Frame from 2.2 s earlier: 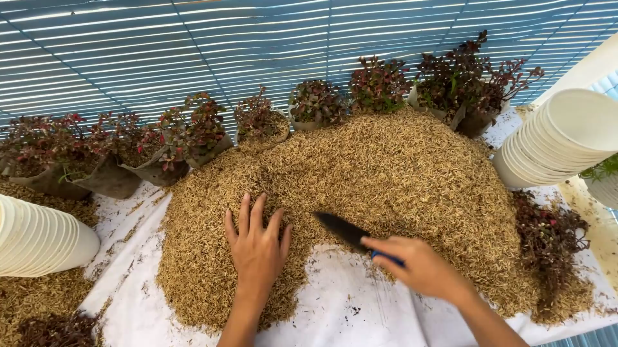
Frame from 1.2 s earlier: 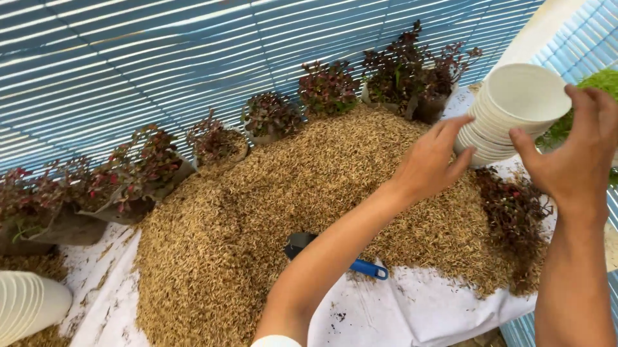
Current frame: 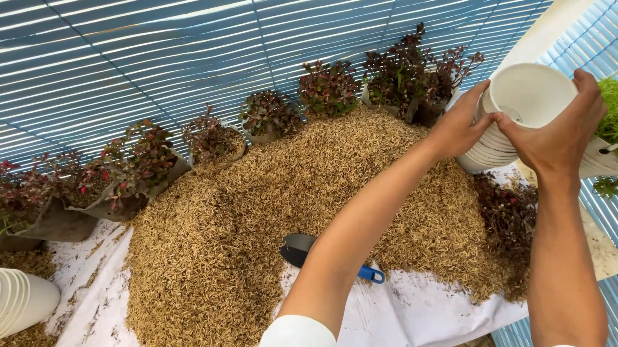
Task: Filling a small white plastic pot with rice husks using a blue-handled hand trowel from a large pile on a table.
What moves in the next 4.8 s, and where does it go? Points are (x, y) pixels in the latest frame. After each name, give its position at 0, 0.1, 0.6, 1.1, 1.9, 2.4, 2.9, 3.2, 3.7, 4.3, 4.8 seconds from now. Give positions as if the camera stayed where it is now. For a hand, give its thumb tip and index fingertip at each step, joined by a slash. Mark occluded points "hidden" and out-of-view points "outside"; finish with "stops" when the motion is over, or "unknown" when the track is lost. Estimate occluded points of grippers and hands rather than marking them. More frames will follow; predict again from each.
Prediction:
blue-handled hand trowel: (308, 254) (308, 254) (308, 254) (308, 254) (370, 290) (313, 251) (326, 227) (333, 235) (359, 280) (328, 245) (336, 231)
small white plastic pot: (530, 98) (534, 94) (452, 133) (286, 241) (259, 249) (270, 259) (283, 260) (282, 259) (280, 258) stops
left hand: (502, 113)/(493, 79) (503, 115)/(491, 79) (441, 182)/(419, 103) (303, 275)/(253, 216) (283, 276)/(210, 248) (295, 281)/(230, 253) (304, 287)/(246, 244) (302, 287)/(243, 245) (302, 285)/(240, 244) (301, 280)/(243, 244) (301, 280)/(242, 242)
right hand: (498, 112)/(576, 74) (504, 106)/(587, 64) (440, 180)/(495, 94) (324, 280)/(327, 212) (397, 316)/(382, 285) (327, 256)/(324, 236) (339, 239)/(337, 223) (356, 248)/(346, 232) (378, 293)/(380, 300) (336, 253)/(334, 256) (351, 240)/(342, 242)

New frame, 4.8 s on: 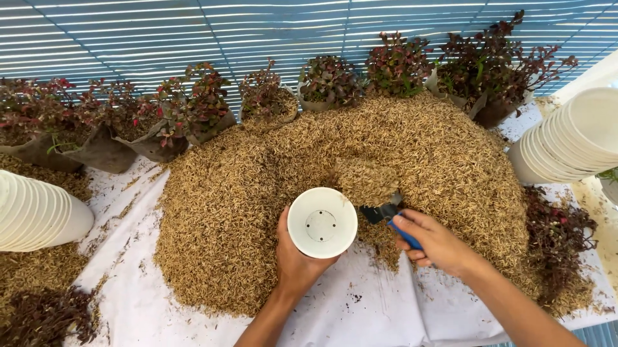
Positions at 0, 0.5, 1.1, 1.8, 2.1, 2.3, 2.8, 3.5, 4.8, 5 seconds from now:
blue-handled hand trowel: (386, 211) (392, 221) (377, 219) (381, 202) (401, 198) (414, 235) (381, 233) (382, 220) (395, 237) (398, 239)
left hand: (343, 251)/(287, 203) (346, 250)/(297, 199) (304, 219)/(300, 184) (299, 219)/(311, 183) (296, 215)/(310, 187) (298, 213)/(311, 187) (298, 215)/(312, 189) stops
right hand: (396, 223)/(383, 224) (406, 227)/(402, 242) (390, 219)/(406, 236) (399, 205)/(419, 219) (420, 206)/(433, 223) (426, 248)/(439, 274) (387, 246)/(378, 245) (388, 230)/(399, 242) (409, 239)/(414, 253) (411, 242)/(412, 257)

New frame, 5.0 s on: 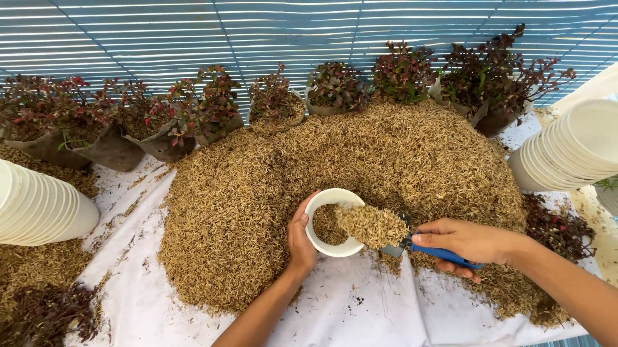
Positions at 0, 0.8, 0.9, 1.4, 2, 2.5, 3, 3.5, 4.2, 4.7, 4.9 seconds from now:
blue-handled hand trowel: (403, 240) (412, 244) (411, 248) (427, 244) (392, 248) (378, 223) (391, 211) (399, 217) (388, 232) (393, 237) (396, 236)
left hand: (305, 215)/(319, 194) (307, 215)/(319, 194) (306, 215)/(320, 195) (316, 223)/(320, 193) (312, 227)/(319, 193) (315, 233)/(317, 195) (315, 233)/(317, 198) (310, 220)/(318, 197) stops
right hand: (415, 243)/(417, 258) (426, 248)/(433, 267) (428, 252)/(417, 265) (447, 250)/(436, 266) (402, 256)/(401, 267) (387, 226)/(386, 240) (404, 215)/(400, 233) (414, 225)/(423, 242) (404, 231)/(396, 242) (408, 234)/(407, 249) (410, 238)/(424, 253)

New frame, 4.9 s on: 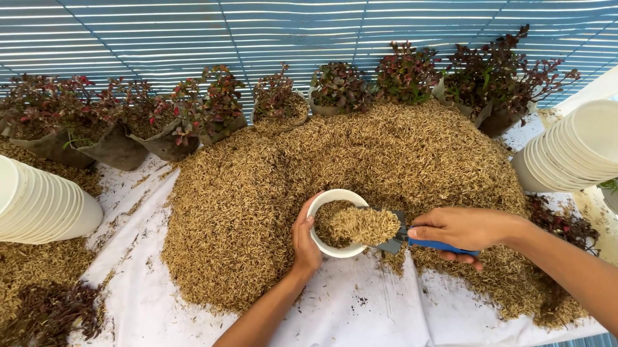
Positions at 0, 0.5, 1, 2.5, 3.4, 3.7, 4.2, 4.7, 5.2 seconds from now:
blue-handled hand trowel: (400, 235) (416, 235) (419, 181) (374, 226) (383, 215) (412, 159) (344, 216) (348, 201) (358, 204)
right hand: (414, 238)/(427, 253) (432, 240)/(442, 254) (438, 194)/(431, 202) (395, 241)/(381, 223) (409, 222)/(396, 201) (416, 191)/(404, 171) (328, 230)/(333, 215) (333, 216)/(337, 209) (348, 215)/(348, 204)

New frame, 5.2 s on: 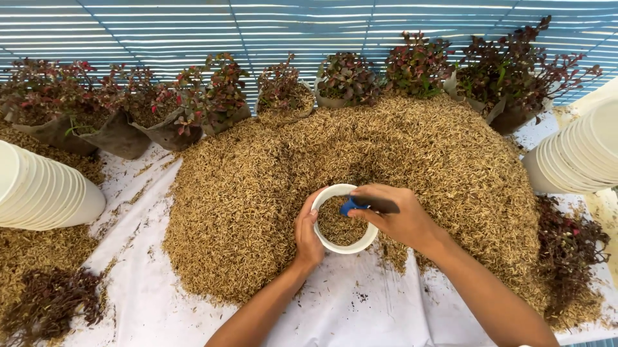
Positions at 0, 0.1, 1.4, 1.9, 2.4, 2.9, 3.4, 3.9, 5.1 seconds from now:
blue-handled hand trowel: (363, 202) (372, 202) (380, 210) (365, 197) (351, 203) (381, 213) (372, 215) (367, 208) (352, 226)
right hand: (352, 214)/(353, 202) (360, 213)/(362, 202) (361, 220)/(367, 215) (347, 202)/(351, 188) (339, 217)/(341, 203) (369, 218)/(372, 209) (358, 223)/(365, 217) (355, 218)/(361, 207) (343, 227)/(341, 223)

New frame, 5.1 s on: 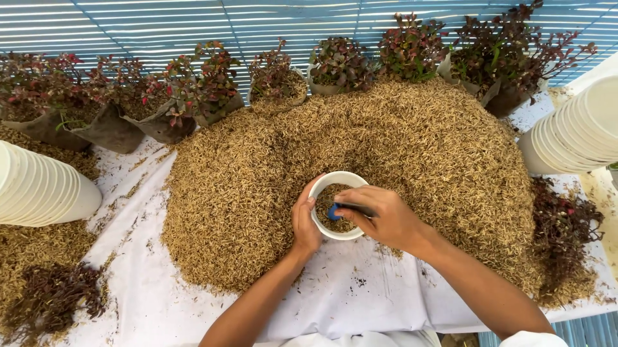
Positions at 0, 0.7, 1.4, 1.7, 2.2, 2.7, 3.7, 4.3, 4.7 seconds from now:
blue-handled hand trowel: (348, 209) (357, 187) (360, 190) (343, 194) (414, 223) (387, 201) (389, 196) (402, 202) (397, 223)
left hand: (314, 202)/(325, 178) (313, 202)/(326, 178) (314, 201)/(326, 179) (319, 207)/(327, 177) (318, 208)/(323, 178) (320, 216)/(321, 176) (320, 213)/(322, 178) (334, 215)/(316, 171) (365, 258)/(319, 170)
right hand: (339, 211)/(337, 207) (351, 190)/(349, 186) (358, 193)/(356, 190) (346, 202)/(346, 204) (416, 230)/(407, 222) (382, 203)/(375, 191) (395, 197)/(386, 189) (410, 201)/(397, 192) (407, 221)/(389, 216)

